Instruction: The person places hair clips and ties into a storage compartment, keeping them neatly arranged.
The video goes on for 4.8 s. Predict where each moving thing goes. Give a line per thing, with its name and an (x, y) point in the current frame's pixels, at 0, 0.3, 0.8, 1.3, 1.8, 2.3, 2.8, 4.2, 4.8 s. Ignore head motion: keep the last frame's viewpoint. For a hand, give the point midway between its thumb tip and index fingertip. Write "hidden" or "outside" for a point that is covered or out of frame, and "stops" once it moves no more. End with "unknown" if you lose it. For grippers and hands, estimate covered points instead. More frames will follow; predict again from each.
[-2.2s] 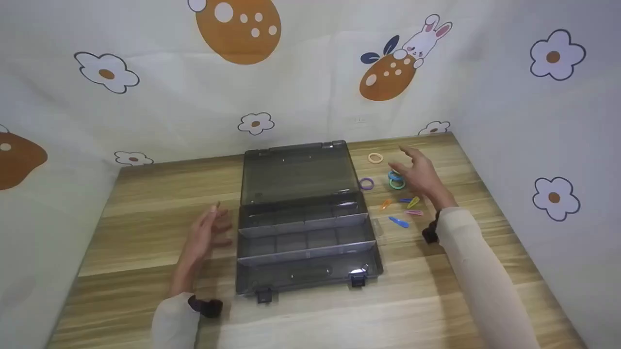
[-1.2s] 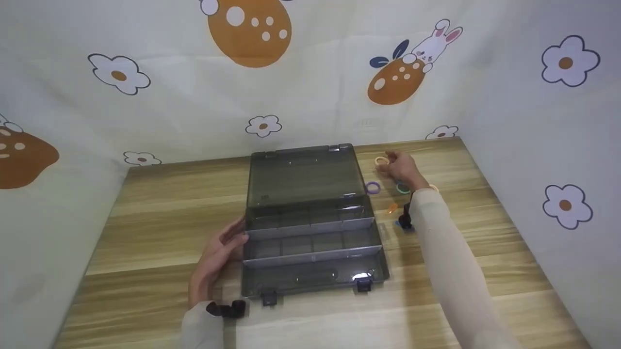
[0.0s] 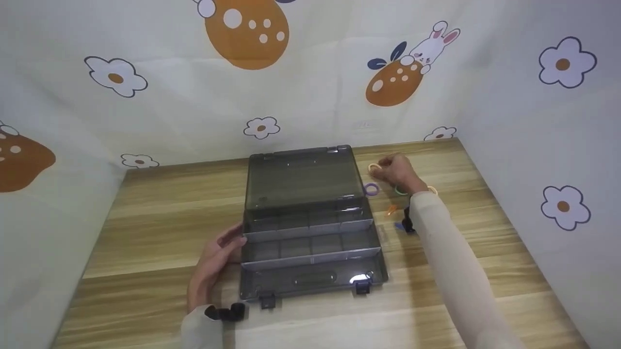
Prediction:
peach hair tie: (375, 169) (374, 170) (375, 165) (367, 150) (335, 162) (292, 183) (262, 202) (264, 230) (264, 230)
right hand: (372, 171) (370, 175) (372, 170) (363, 157) (331, 168) (288, 188) (259, 208) (264, 214) (315, 191)

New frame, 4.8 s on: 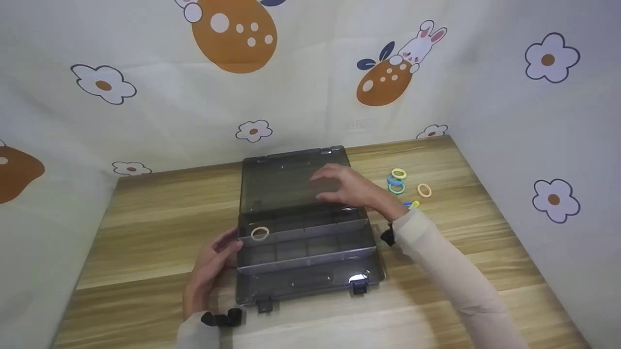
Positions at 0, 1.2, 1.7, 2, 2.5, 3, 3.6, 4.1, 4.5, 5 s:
purple hair tie: (364, 189) (364, 189) (366, 188) (367, 183) (362, 166) (339, 165) (302, 178) (283, 192) (275, 208) (275, 219)
right hand: (309, 193) (362, 189) (362, 193) (363, 189) (356, 172) (335, 171) (299, 182) (281, 198) (271, 214) (273, 225)

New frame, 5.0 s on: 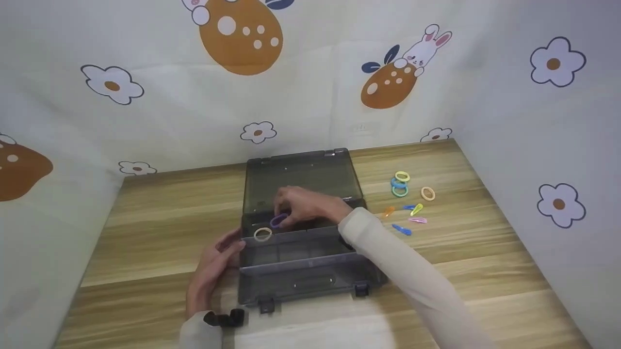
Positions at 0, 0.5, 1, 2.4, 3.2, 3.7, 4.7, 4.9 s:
right hand: (276, 226) (277, 228) (275, 223) (368, 183) (396, 172) (397, 177) stops

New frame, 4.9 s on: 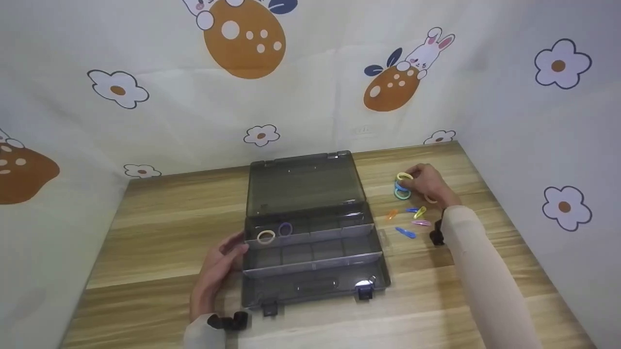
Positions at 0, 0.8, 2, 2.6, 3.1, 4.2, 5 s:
yellow hair tie: (405, 176) (393, 161) (325, 184) (305, 203) (301, 212) (304, 234) (304, 234)
right hand: (400, 182) (388, 166) (320, 190) (300, 209) (296, 218) (305, 214) (359, 183)

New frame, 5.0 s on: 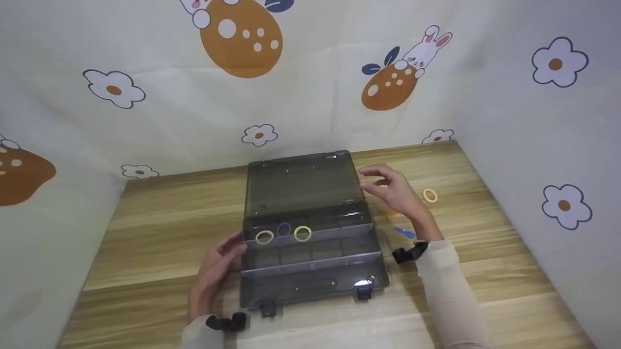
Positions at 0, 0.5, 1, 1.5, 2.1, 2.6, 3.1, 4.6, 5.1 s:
blue hair tie: (399, 185) (399, 185) (399, 185) (399, 184) (400, 184) (394, 171) (373, 171) (322, 214) (320, 217)
right hand: (357, 182) (388, 176) (400, 179) (395, 185) (395, 189) (389, 176) (368, 176) (317, 219) (315, 222)

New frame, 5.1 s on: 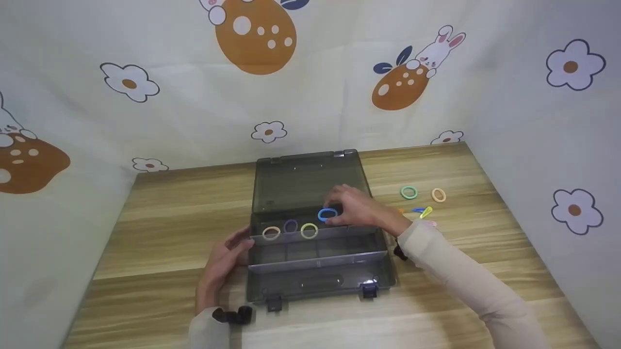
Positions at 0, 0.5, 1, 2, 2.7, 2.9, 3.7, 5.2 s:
green hair tie: (408, 192) (408, 192) (408, 192) (408, 192) (408, 192) (409, 193) (408, 190) (360, 192)
right hand: (322, 220) (320, 218) (335, 209) (402, 192) (404, 195) (404, 197) (404, 195) (357, 197)

